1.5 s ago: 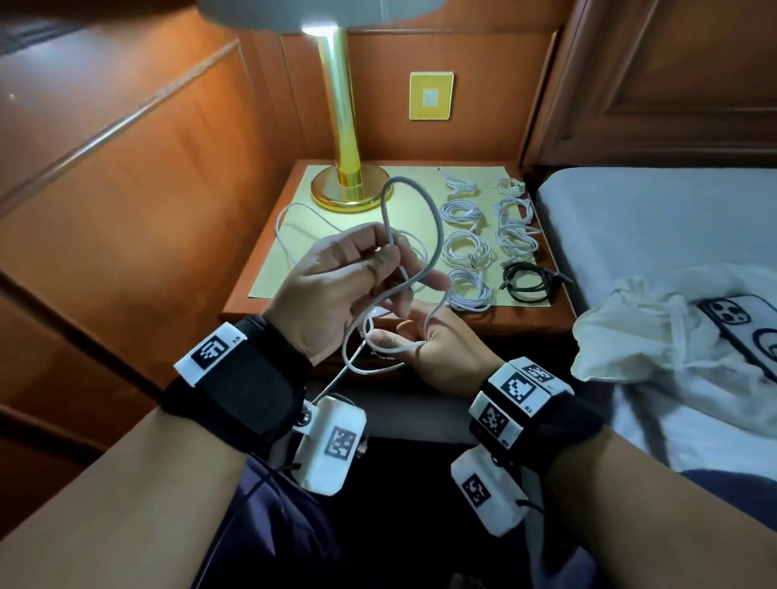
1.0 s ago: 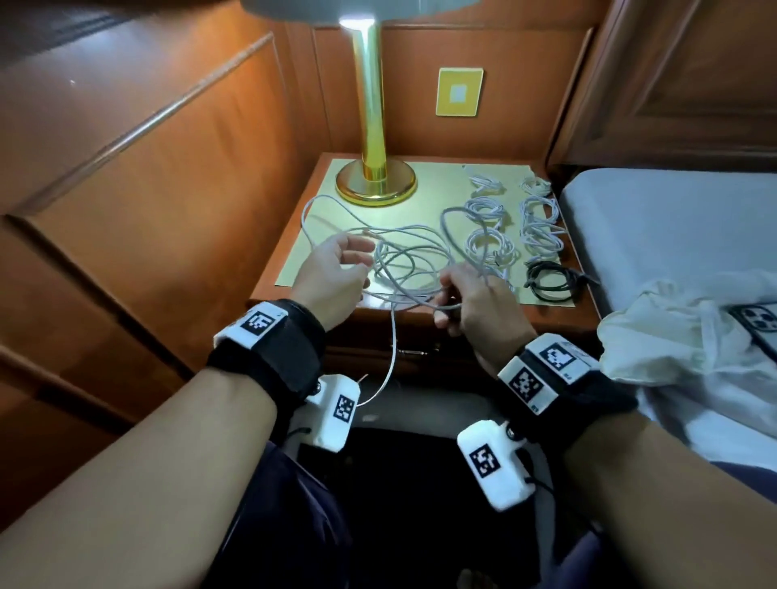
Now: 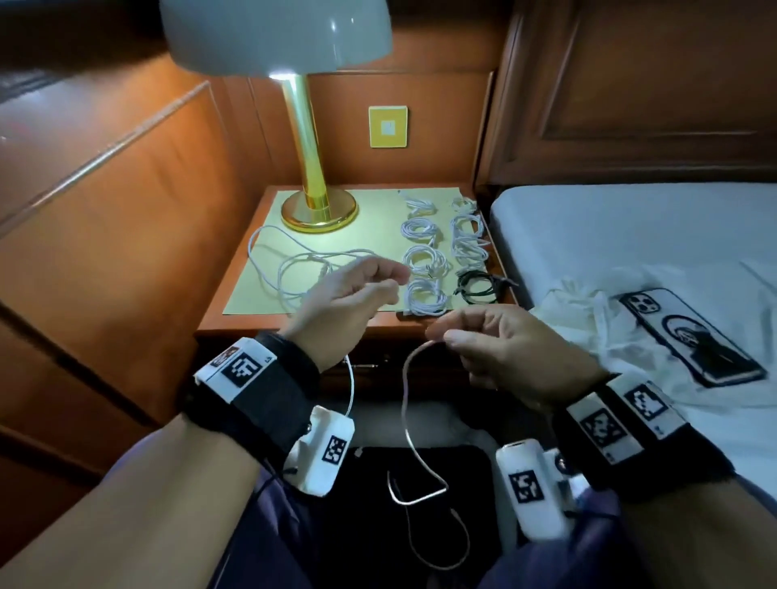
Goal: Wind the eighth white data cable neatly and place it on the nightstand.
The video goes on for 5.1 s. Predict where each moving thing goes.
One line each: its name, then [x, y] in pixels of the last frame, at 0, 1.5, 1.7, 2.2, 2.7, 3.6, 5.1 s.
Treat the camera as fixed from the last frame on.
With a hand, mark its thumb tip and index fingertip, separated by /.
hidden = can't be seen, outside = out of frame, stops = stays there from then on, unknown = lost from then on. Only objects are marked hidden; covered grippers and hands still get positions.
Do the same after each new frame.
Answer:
white data cable: [413, 407] [445, 277] [444, 273] [456, 289] [439, 278] [466, 249] [452, 272]
left hand: [391, 285]/[409, 278] [430, 238]/[442, 259] [433, 241]/[437, 264] [451, 261]/[460, 277] [430, 244]/[444, 257] [363, 212]/[366, 226] [450, 244]/[433, 243]
right hand: [442, 333]/[430, 336] [471, 295]/[441, 272] [468, 287]/[453, 275] [472, 277]/[467, 267] [463, 264]/[442, 274] [518, 243]/[499, 254] [480, 255]/[481, 277]

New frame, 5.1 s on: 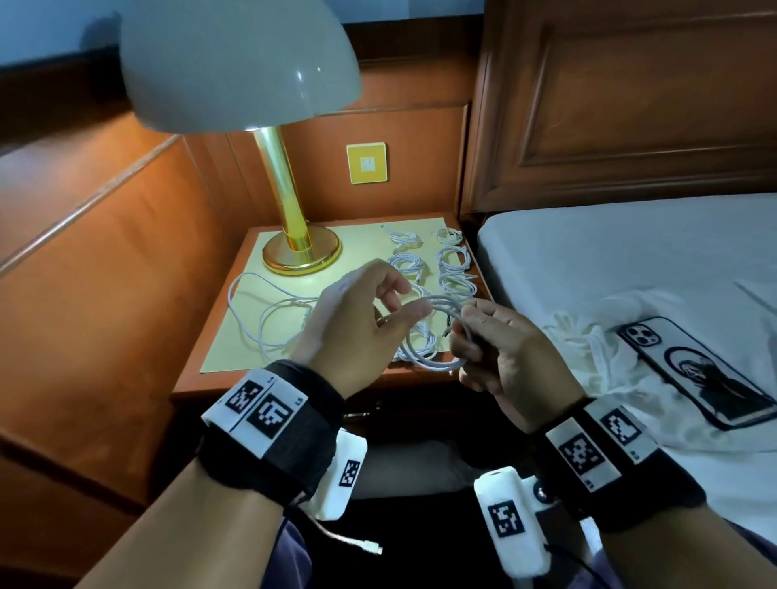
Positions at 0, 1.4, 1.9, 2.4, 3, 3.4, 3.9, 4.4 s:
white data cable: [433, 330] [463, 305] [439, 316] [436, 306] [455, 299] [510, 274] [539, 262] [486, 286]
left hand: [429, 302]/[411, 300] [385, 290]/[393, 279] [415, 286]/[431, 303] [433, 297]/[432, 291] [409, 307]/[407, 290] [432, 299]/[428, 303] [375, 266]/[309, 307] [433, 325]/[424, 339]
right hand: [463, 309]/[466, 335] [505, 289]/[505, 316] [471, 301]/[462, 326] [471, 294]/[460, 322] [493, 281]/[480, 313] [558, 256]/[540, 281] [580, 254]/[563, 272] [514, 273]/[498, 282]

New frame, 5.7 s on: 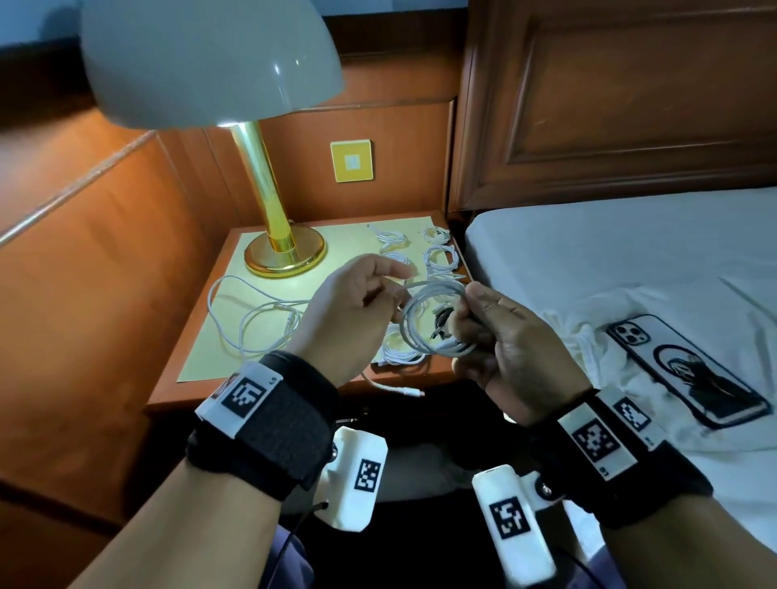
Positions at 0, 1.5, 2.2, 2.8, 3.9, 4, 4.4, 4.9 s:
white data cable: [435, 318] [495, 263] [482, 292] [427, 342] [441, 325] [439, 324] [454, 320] [441, 332]
left hand: [391, 289]/[409, 279] [393, 284]/[396, 283] [447, 351]/[449, 339] [396, 312]/[398, 303] [437, 331]/[408, 303] [435, 327]/[397, 312] [430, 339]/[418, 342] [413, 331]/[405, 352]
right hand: [472, 285]/[466, 313] [534, 255]/[514, 275] [507, 271]/[493, 285] [451, 304]/[444, 325] [466, 295]/[455, 316] [465, 296]/[450, 318] [479, 278]/[473, 319] [461, 297]/[451, 321]

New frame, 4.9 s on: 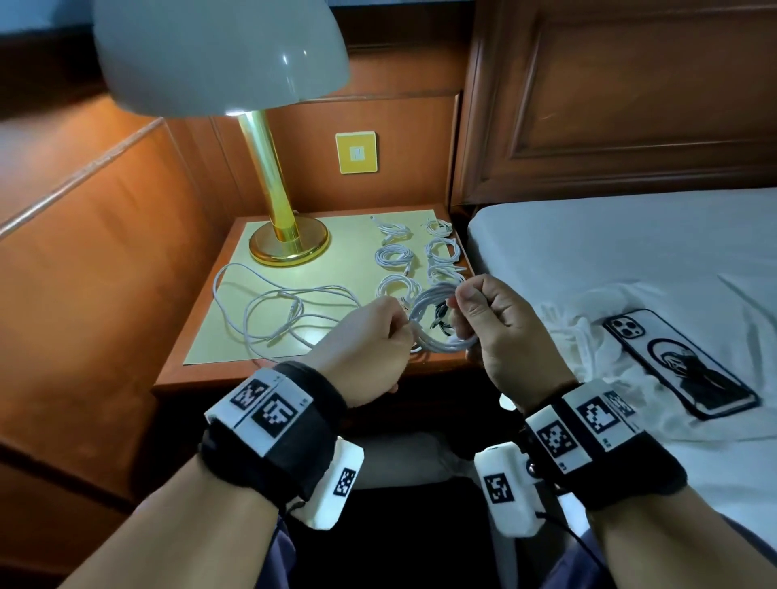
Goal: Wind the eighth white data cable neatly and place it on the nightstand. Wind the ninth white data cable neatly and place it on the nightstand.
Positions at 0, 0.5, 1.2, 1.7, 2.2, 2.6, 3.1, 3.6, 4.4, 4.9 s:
white data cable: [441, 318] [441, 287] [451, 301] [451, 309] [450, 306] [366, 321] [342, 303] [349, 291] [329, 311] [310, 319]
white data cable: [297, 316] [297, 316] [297, 316] [297, 316] [297, 316] [297, 316] [297, 316] [294, 322] [234, 308] [239, 308]
thin white data cable: [237, 291] [237, 291] [237, 291] [237, 291] [237, 291] [237, 291] [237, 291] [237, 291] [193, 293] [189, 292]
left hand: [413, 317]/[406, 337] [395, 275]/[396, 290] [405, 292]/[418, 283] [418, 305]/[430, 288] [425, 299]/[439, 293] [344, 307]/[346, 304] [277, 370]/[270, 363] [338, 378]/[324, 344] [253, 333]/[239, 339] [262, 314]/[260, 322]
right hand: [461, 286]/[451, 309] [471, 280]/[448, 293] [475, 281]/[453, 299] [472, 285]/[454, 292] [479, 284]/[455, 310] [399, 317]/[396, 320] [366, 290]/[371, 300] [365, 286]/[368, 294] [339, 313]/[358, 302] [313, 314]/[324, 306]

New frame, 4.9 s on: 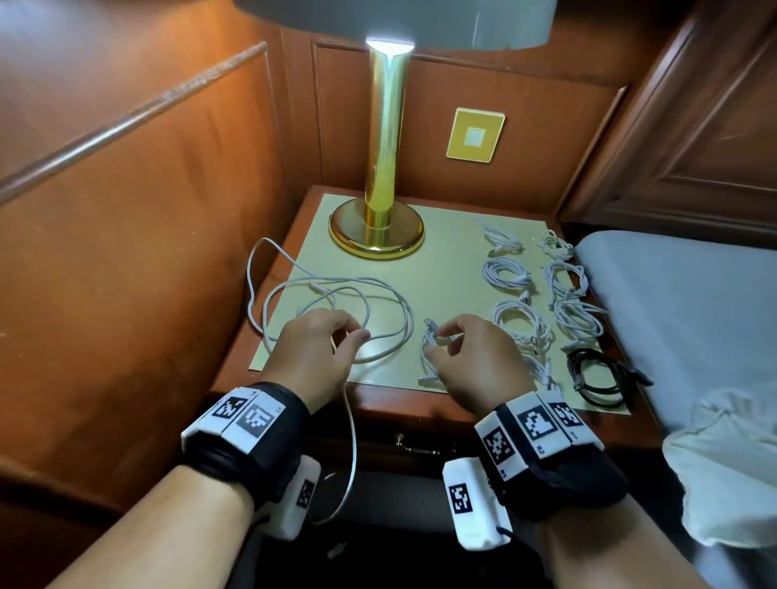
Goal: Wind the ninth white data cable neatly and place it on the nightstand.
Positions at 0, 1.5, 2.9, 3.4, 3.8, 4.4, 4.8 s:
white data cable: [433, 352] hidden [457, 352] stops
white data cable: [338, 316] [280, 341] [276, 382] [270, 347] [325, 282] outside outside
thin white data cable: [291, 289] [346, 338] stops
left hand: [366, 328]/[360, 338] [167, 349]/[182, 308] [241, 331]/[206, 378] [192, 296]/[169, 356] [200, 341]/[210, 421] [589, 558]/outside outside
right hand: [430, 342]/[439, 331] [400, 253]/[431, 256] [347, 340]/[355, 358] [368, 324]/[405, 358] [491, 304]/[493, 310] unknown

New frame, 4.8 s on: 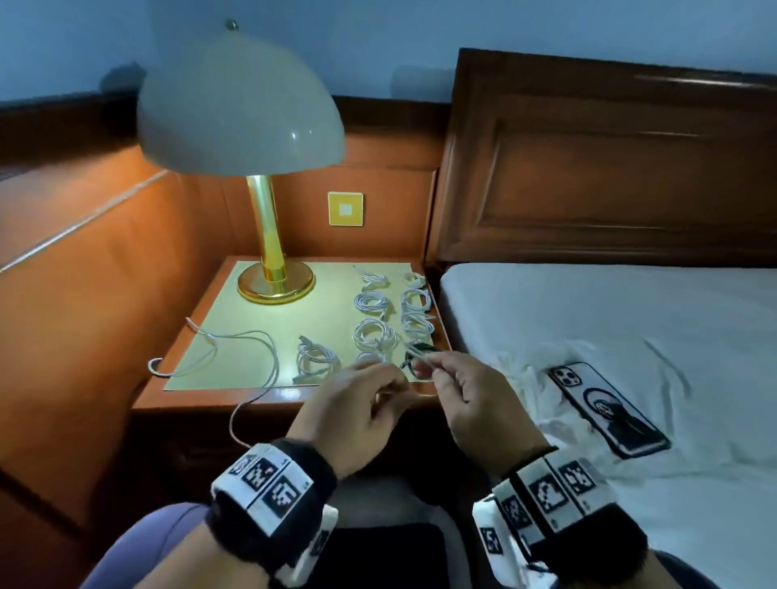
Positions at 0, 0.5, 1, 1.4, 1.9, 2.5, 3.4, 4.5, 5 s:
white data cable: [410, 362] [427, 355] [407, 369] [397, 368] [379, 355] [379, 366] [413, 336] [390, 353] [391, 377]
left hand: [411, 396]/[406, 398] [413, 332]/[407, 351] [397, 345]/[402, 361] [386, 341]/[390, 356] [365, 326]/[374, 339] [372, 336]/[376, 340] [362, 355]/[366, 350] [379, 362]/[379, 356] [388, 363]/[380, 357]
right hand: [438, 369]/[414, 364] [451, 361]/[416, 341] [416, 361]/[415, 364] [407, 365]/[401, 363] [392, 356]/[381, 360] [395, 364]/[380, 370] [430, 335]/[423, 342] [404, 354]/[396, 365] [398, 363]/[396, 381]

